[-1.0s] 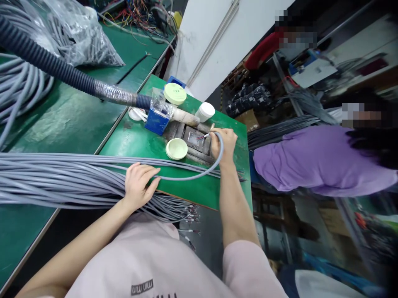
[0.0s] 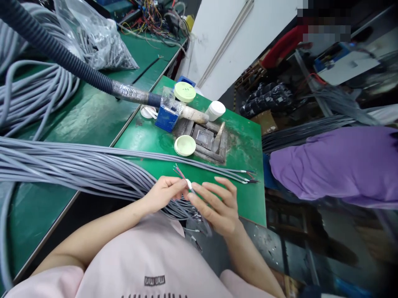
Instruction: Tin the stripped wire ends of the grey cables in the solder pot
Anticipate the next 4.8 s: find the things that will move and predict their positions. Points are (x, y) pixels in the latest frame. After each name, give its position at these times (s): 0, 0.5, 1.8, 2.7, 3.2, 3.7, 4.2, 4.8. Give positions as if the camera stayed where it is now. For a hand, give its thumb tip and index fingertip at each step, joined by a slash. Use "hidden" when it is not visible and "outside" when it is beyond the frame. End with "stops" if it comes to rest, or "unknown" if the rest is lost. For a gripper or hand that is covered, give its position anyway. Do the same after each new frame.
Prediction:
grey cable with stripped ends: (200, 219) (188, 216) (188, 231) (193, 213) (190, 214) (190, 216) (192, 216) (208, 235)
left hand: (188, 180)/(189, 198) (190, 202)/(183, 215) (188, 195)/(179, 209) (192, 197)/(182, 212) (191, 192)/(186, 211) (190, 192)/(188, 211) (188, 196)/(183, 210) (188, 191)/(187, 188)
right hand: (198, 202)/(188, 198) (191, 218)/(181, 222) (194, 220)/(178, 219) (193, 213)/(188, 210) (188, 214)/(186, 227) (188, 217)/(184, 227) (190, 217)/(182, 223) (229, 221)/(217, 222)

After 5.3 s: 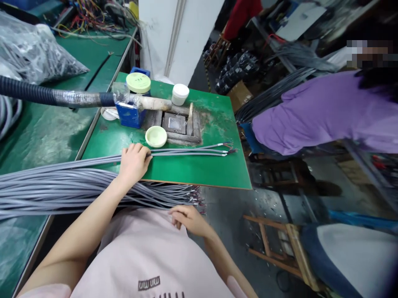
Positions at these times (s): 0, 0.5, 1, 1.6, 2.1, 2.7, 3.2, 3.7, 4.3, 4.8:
grey cable with stripped ends: (177, 153) (187, 209) (157, 229) (156, 228) (160, 225) (164, 207) (167, 201) (169, 195) (173, 178) (179, 174)
left hand: (151, 156)/(149, 155) (158, 202)/(160, 198) (165, 202)/(167, 202) (145, 177)/(143, 182) (154, 183)/(150, 184) (158, 185)/(156, 188) (157, 184)/(157, 182) (158, 181)/(157, 182) (161, 174)/(161, 173) (143, 170)/(145, 169)
right hand: (171, 214)/(168, 217) (207, 180)/(196, 178) (164, 203)/(165, 216) (161, 203)/(159, 210) (164, 195)/(158, 187) (158, 191)/(161, 188) (158, 184)/(163, 185) (164, 181)/(163, 182) (160, 149)/(162, 149) (156, 136)/(156, 137)

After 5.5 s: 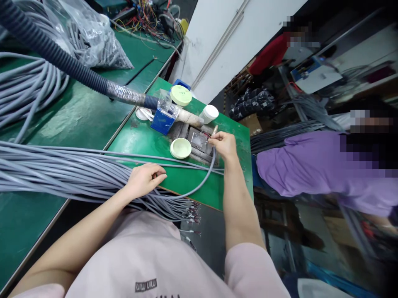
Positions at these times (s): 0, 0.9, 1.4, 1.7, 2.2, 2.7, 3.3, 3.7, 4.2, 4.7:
grey cable with stripped ends: (200, 185) (198, 184) (202, 186) (202, 195) (188, 216) (184, 223) (183, 227) (180, 222) (189, 222) (222, 234)
left hand: (165, 175)/(164, 176) (165, 175)/(164, 176) (165, 174)/(164, 175) (176, 179)/(176, 172) (181, 176)/(177, 176) (188, 189)/(193, 188) (191, 209)/(190, 208) (184, 191)/(184, 190) (183, 183)/(185, 177) (171, 177)/(172, 173)
right hand: (209, 140)/(210, 140) (206, 141)/(207, 140) (207, 142)/(209, 142) (200, 166)/(205, 165) (183, 189)/(184, 179) (186, 198)/(189, 176) (192, 190)/(192, 193) (195, 194)/(193, 191) (189, 193)/(185, 187) (213, 177)/(208, 170)

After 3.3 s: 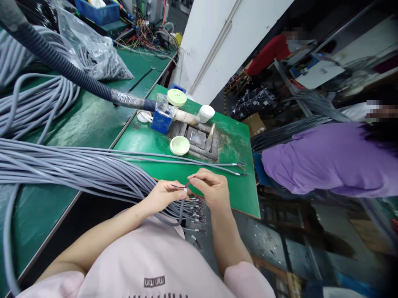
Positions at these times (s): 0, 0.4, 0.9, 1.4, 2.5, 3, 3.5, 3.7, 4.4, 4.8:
grey cable with stripped ends: (182, 211) (179, 206) (187, 206) (217, 212) (210, 196) (198, 189) (211, 176) (203, 171) (204, 173) (207, 199)
left hand: (188, 194)/(189, 196) (181, 178)/(183, 180) (180, 170)/(183, 167) (170, 167)/(170, 165) (153, 161)/(155, 159) (141, 154)/(142, 154) (133, 151)/(133, 149) (135, 151)/(135, 150) (136, 151)/(137, 150) (181, 173)/(185, 179)
right hand: (189, 177)/(189, 180) (193, 182)/(189, 178) (187, 182)/(182, 175) (206, 164)/(202, 157) (199, 144)/(196, 141) (187, 142)/(184, 140) (214, 130)/(211, 129) (213, 130)/(211, 129) (213, 133)/(211, 131) (199, 170)/(195, 163)

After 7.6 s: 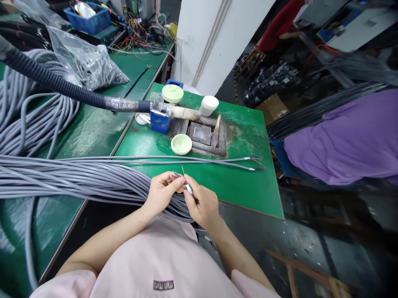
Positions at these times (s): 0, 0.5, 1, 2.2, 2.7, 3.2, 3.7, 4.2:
grey cable with stripped ends: (195, 199) (206, 192) (202, 187) (206, 181) (219, 231) hidden hidden hidden
grey cable with stripped ends: (202, 162) (202, 162) (202, 162) (202, 162) (202, 162) (208, 173) (192, 198) (184, 201)
left hand: (186, 178)/(182, 183) (170, 171)/(169, 163) (159, 171)/(159, 165) (157, 168)/(158, 163) (169, 159)/(167, 156) (172, 171)/(172, 171) (182, 184)/(185, 179) (174, 180)/(175, 180)
right hand: (186, 191)/(185, 174) (194, 150)/(189, 145) (185, 145)/(181, 145) (208, 135)/(205, 135) (253, 215)/(257, 231) (198, 178)/(187, 171) (193, 204)/(185, 200) (183, 203)/(176, 203)

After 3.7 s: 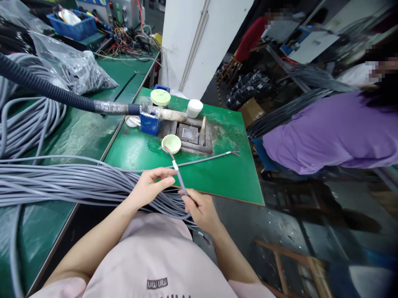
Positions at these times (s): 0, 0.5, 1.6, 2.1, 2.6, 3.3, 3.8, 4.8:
grey cable with stripped ends: (183, 190) (176, 193) (186, 184) (193, 178) (194, 177) (197, 176) (197, 176) (182, 181)
left hand: (174, 178)/(177, 174) (167, 175)/(167, 176) (171, 170)/(170, 174) (158, 170)/(159, 170) (156, 169)/(158, 170) (153, 167)/(155, 166) (153, 166)/(155, 166) (173, 166)/(174, 170)
right hand: (185, 197)/(177, 195) (175, 197)/(169, 198) (175, 165)/(171, 168) (175, 140)/(176, 147) (178, 138)/(179, 143) (195, 132)/(195, 135) (195, 133)/(195, 136) (177, 178)/(175, 184)

